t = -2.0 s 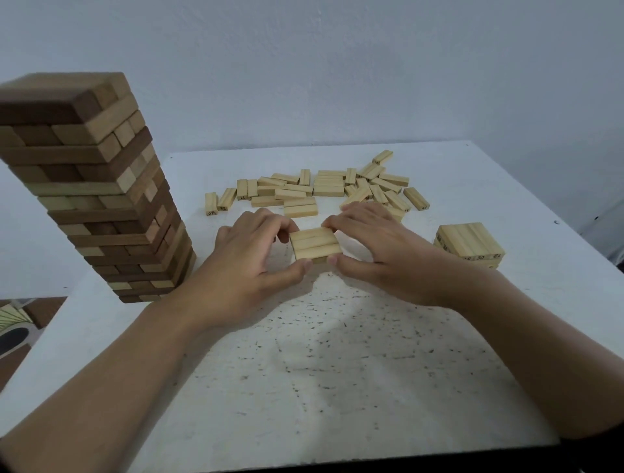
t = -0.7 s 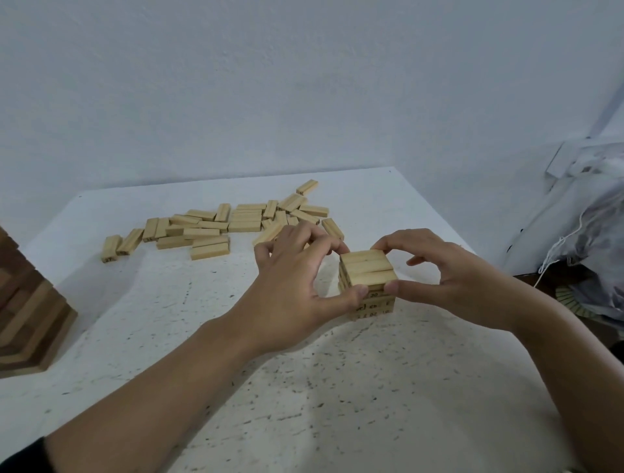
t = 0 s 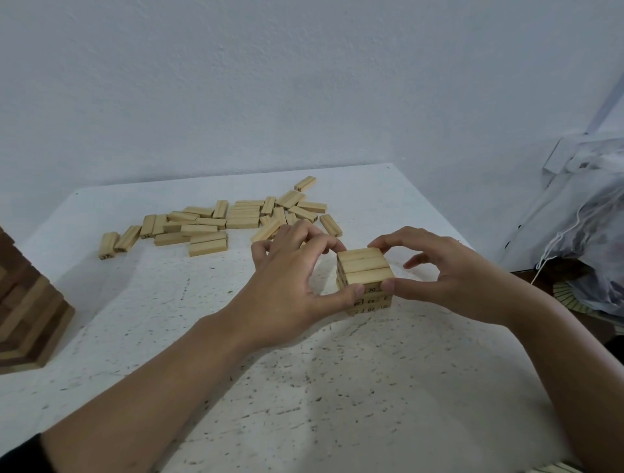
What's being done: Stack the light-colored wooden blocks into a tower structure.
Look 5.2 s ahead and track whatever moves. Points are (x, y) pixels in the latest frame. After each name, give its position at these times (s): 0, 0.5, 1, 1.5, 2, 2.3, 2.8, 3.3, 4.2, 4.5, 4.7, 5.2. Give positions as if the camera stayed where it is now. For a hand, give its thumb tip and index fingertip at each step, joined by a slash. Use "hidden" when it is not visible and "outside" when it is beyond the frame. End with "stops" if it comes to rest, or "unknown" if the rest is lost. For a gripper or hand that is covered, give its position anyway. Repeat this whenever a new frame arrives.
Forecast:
row of three light wooden blocks: (208, 244) (208, 244) (208, 244) (208, 244) (208, 244) (209, 242) (207, 258) (213, 275) (214, 276) (210, 278) (210, 279) (221, 281)
left hand: (367, 286)/(352, 252) (366, 286)/(353, 253) (367, 288)/(351, 249) (324, 234)/(322, 235) (144, 261)/(188, 246) (191, 251)/(199, 223) (191, 270)/(201, 275) (215, 283)/(213, 269) (213, 290)/(205, 257) (214, 294)/(204, 254) (218, 298)/(210, 253) (218, 299)/(217, 261)
right hand: (385, 281)/(366, 249) (388, 283)/(366, 246) (388, 286)/(369, 240) (370, 234)/(355, 229) (216, 246)/(216, 228) (220, 246)/(221, 223) (233, 245)/(224, 228) (226, 263)/(209, 262) (216, 286)/(214, 261) (222, 284)/(209, 259) (227, 281)/(211, 256) (250, 274)/(228, 258)

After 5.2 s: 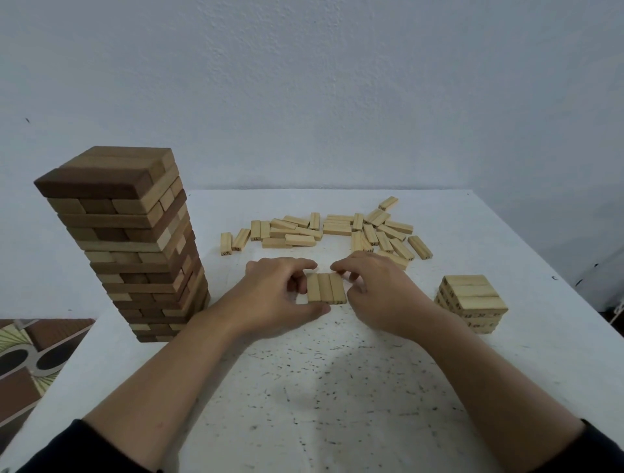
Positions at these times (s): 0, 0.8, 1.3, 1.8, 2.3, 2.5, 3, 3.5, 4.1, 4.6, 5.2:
row of three light wooden blocks: (326, 288) (330, 295) (368, 266) (471, 273) (472, 285) (472, 286) (473, 287) (471, 288) (473, 288) stops
left hand: (333, 304)/(323, 269) (339, 314)/(326, 285) (378, 291)/(362, 254) (497, 293)/(463, 261) (510, 303)/(465, 268) (508, 303)/(466, 268) (510, 309)/(465, 271) (503, 315)/(465, 273) (507, 317)/(468, 269) (337, 256)/(339, 246) (297, 272)/(291, 248)
right hand: (354, 284)/(331, 267) (328, 310)/(327, 280) (367, 285)/(360, 249) (487, 294)/(468, 259) (486, 303)/(468, 267) (485, 303)/(467, 268) (492, 307)/(469, 270) (490, 315)/(465, 269) (488, 316)/(460, 257) (400, 248)/(387, 237) (316, 259)/(304, 249)

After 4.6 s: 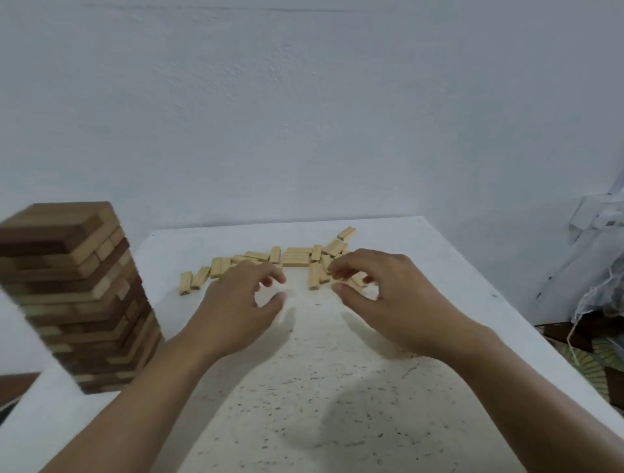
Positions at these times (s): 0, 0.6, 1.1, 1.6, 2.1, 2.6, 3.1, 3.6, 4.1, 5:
row of three light wooden blocks: hidden (249, 280) (257, 306) (258, 310) (260, 312) (258, 310) (265, 325) (267, 331) (274, 327) (275, 322)
left hand: (285, 290)/(287, 280) (249, 308)/(245, 284) (241, 312)/(253, 317) (239, 317)/(259, 316) (253, 326)/(265, 309) (255, 323)/(265, 311) (266, 336)/(267, 317) (274, 345)/(263, 311) (272, 337)/(263, 296) (262, 333)/(257, 300)
right hand: (335, 280)/(326, 269) (269, 294)/(259, 284) (277, 304)/(263, 304) (285, 301)/(269, 310) (278, 285)/(257, 268) (290, 304)/(273, 309) (295, 325)/(281, 309) (272, 342)/(274, 320) (268, 341)/(279, 312) (288, 332)/(292, 300)

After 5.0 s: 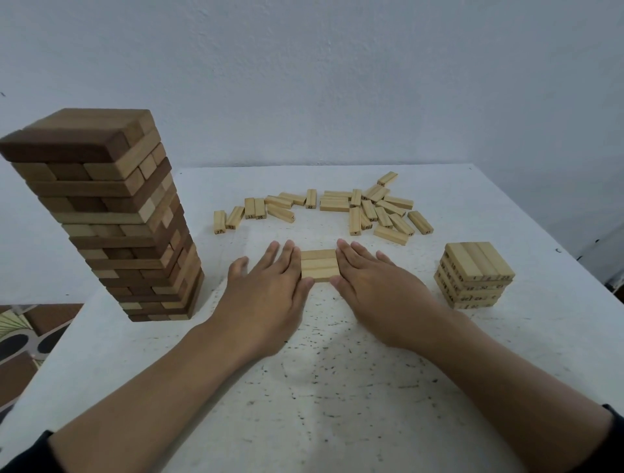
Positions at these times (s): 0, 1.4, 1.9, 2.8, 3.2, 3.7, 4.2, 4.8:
row of three light wooden blocks: (320, 264) (319, 270) (319, 270) (319, 273) stops
left hand: (309, 274)/(299, 241) (317, 281)/(313, 239) (316, 280)/(313, 239) (312, 282)/(311, 241) (310, 282)/(311, 254) (315, 290)/(311, 259) (314, 287)/(309, 253) (317, 285)/(311, 252)
right hand: (335, 274)/(336, 244) (324, 280)/(323, 246) (324, 279)/(322, 244) (325, 286)/(326, 252) (326, 286)/(327, 253) stops

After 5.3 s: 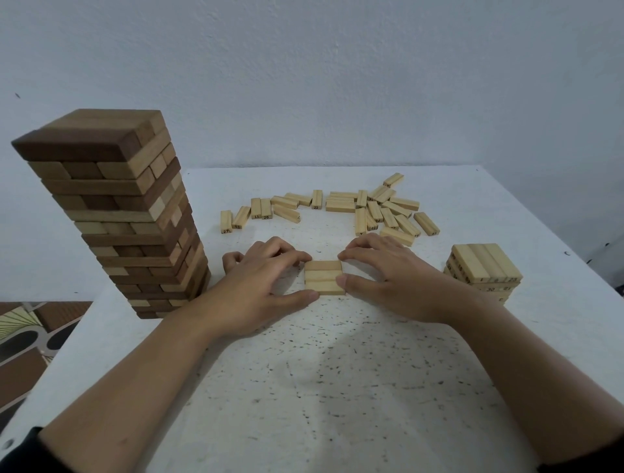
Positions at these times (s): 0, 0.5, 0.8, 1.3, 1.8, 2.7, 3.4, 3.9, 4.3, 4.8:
row of three light wooden blocks: (324, 277) (324, 277) (324, 277) (324, 278) (324, 267) (463, 234) (486, 252) stops
left hand: (320, 287)/(317, 256) (321, 288)/(317, 258) (319, 286)/(317, 257) (318, 288)/(317, 254) (322, 280)/(313, 255) (473, 250)/(448, 219) (512, 272)/(475, 239) (509, 283)/(473, 243) (510, 280)/(475, 244) (514, 284)/(476, 240)
right hand: (339, 275)/(336, 253) (336, 279)/(335, 253) (333, 291)/(331, 252) (333, 292)/(330, 258) (336, 280)/(331, 258) (486, 247)/(466, 218) (517, 268)/(488, 240) (509, 271)/(487, 242) (510, 271)/(488, 241) (522, 264)/(494, 228)

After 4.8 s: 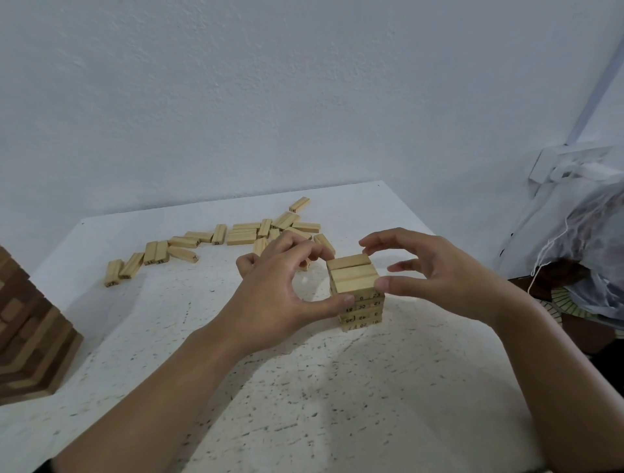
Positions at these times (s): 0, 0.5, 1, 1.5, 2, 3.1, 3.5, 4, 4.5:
light wooden block: (182, 254) (182, 254) (182, 254) (182, 254) hidden (204, 262) (208, 281) hidden hidden
light wooden block: (241, 240) (241, 240) (241, 240) (241, 240) (241, 240) (233, 241) (218, 268) (212, 276) (208, 281)
left hand: (363, 303)/(339, 262) (361, 302)/(342, 265) (356, 296)/(339, 262) (323, 255)/(328, 259) (181, 264)/(229, 261) (191, 276)/(199, 251) (188, 282)/(203, 272) (196, 280)/(216, 271) (195, 285)/(207, 278)
right hand: (376, 281)/(361, 247) (373, 286)/(357, 256) (377, 279)/(359, 250) (384, 246)/(361, 248) (306, 241)/(300, 247) (226, 259)/(233, 240) (233, 266)/(225, 272) (228, 259)/(227, 233) (222, 270)/(216, 275)

